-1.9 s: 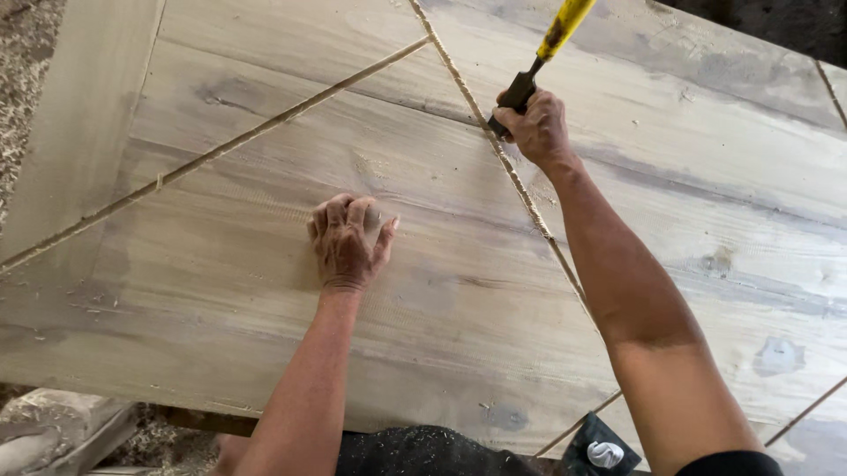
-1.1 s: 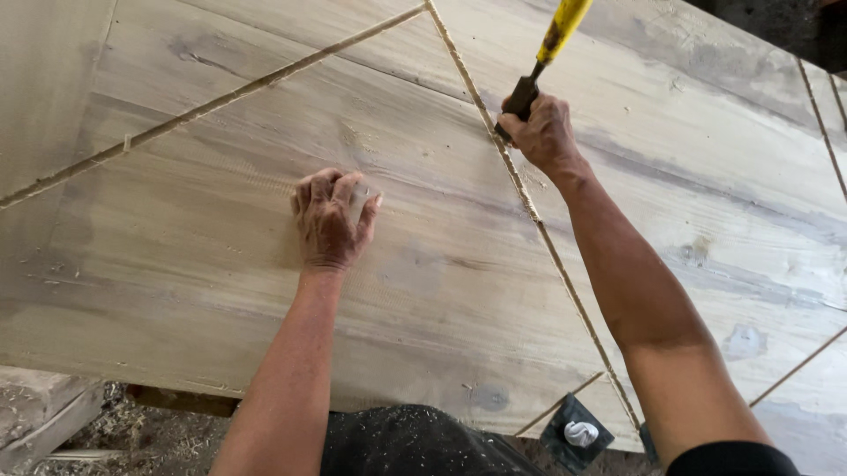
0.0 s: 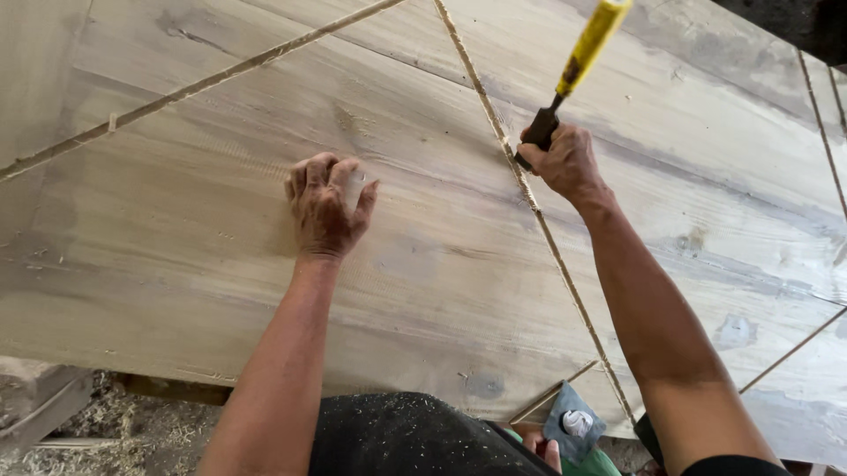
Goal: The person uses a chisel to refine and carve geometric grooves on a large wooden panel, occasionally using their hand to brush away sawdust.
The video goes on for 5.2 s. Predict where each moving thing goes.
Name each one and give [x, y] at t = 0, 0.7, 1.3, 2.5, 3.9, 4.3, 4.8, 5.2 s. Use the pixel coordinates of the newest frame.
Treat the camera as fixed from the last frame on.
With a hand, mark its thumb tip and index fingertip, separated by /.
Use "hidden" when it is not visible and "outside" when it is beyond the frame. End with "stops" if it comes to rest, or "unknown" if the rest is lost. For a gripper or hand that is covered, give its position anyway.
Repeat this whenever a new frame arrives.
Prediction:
yellow-handled chisel: [560, 97] [569, 87] [572, 108] [588, 145] [595, 162] [602, 175] [589, 113] [598, 155]
right hand: [522, 144]/[524, 138] [517, 124]/[520, 118] [533, 147]/[536, 142] [541, 179]/[544, 174] [549, 197]/[552, 191] [556, 205]/[557, 200] [538, 153]/[539, 149] [555, 191]/[558, 186]

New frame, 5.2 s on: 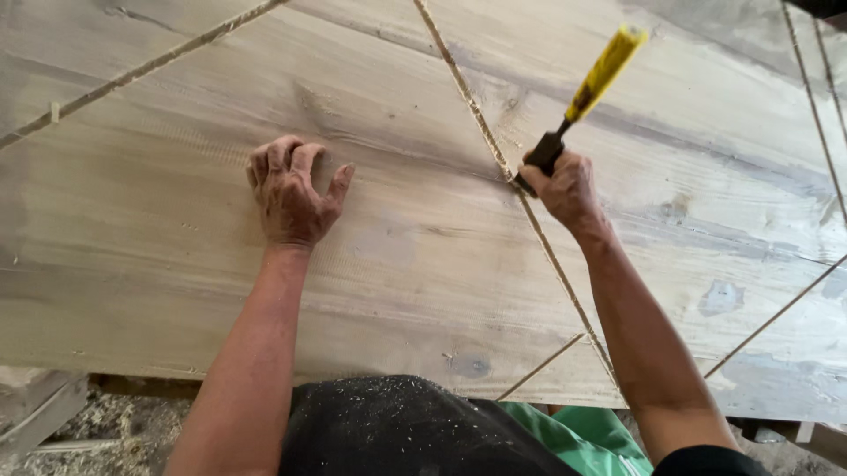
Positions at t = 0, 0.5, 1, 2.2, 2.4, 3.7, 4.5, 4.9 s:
yellow-handled chisel: [566, 123] [642, 130] [573, 78] outside outside outside outside outside
left hand: [349, 167]/[322, 152] [471, 174]/[423, 117] [381, 143]/[368, 103] [232, 99]/[194, 69] [230, 96]/[190, 64] [238, 91]/[207, 64] [230, 78]/[200, 55] [220, 63]/[179, 37]
right hand: [527, 166]/[529, 159] [558, 171]/[556, 164] [494, 134]/[496, 119] outside outside outside [381, 8]/[390, 2] [390, 9]/[395, 5]

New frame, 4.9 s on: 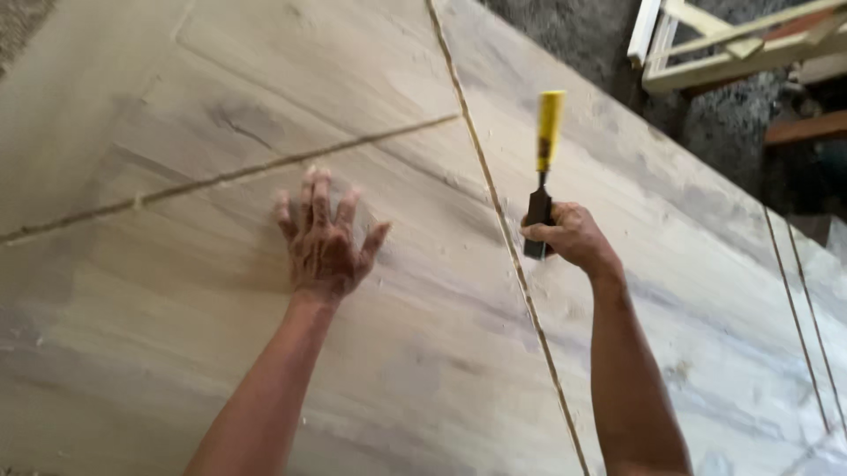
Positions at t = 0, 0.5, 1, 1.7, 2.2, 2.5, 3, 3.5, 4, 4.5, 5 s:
yellow-handled chisel: [543, 175] outside outside outside outside outside outside outside [502, 8] [510, 42] [516, 85]
left hand: [386, 226]/[353, 192] [382, 206]/[347, 164] [385, 200]/[350, 155] [389, 203]/[356, 164] [388, 206]/[355, 167] [388, 207]/[355, 170] [386, 206]/[353, 172] [390, 206]/[356, 173] [386, 206]/[353, 175] [383, 203]/[350, 170] [381, 200]/[349, 168]
right hand: [524, 223]/[524, 219] outside outside outside outside outside outside [471, 33]/[474, 33] [478, 62]/[481, 62] [483, 91]/[485, 91] [488, 132]/[489, 134]

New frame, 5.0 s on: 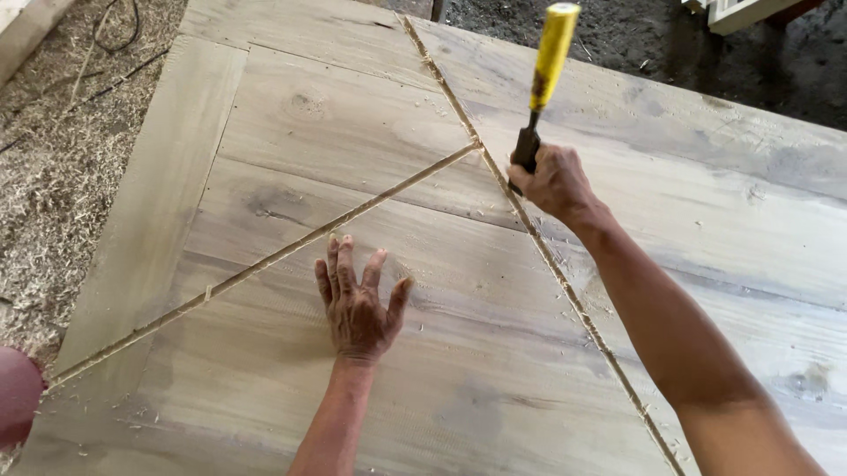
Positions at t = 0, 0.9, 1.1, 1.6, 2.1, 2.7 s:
yellow-handled chisel: [535, 114] [489, 30] [485, 30] [501, 50] [552, 110] [498, 237]
left hand: [409, 279]/[379, 248] [409, 275]/[373, 243] [406, 276]/[372, 242] [406, 275]/[373, 242] [404, 266]/[370, 241] [325, 366]/[271, 334]
right hand: [515, 170]/[518, 169] [467, 85]/[470, 85] [469, 88]/[472, 89] [480, 107]/[480, 111] [514, 165]/[521, 163] [476, 296]/[485, 292]

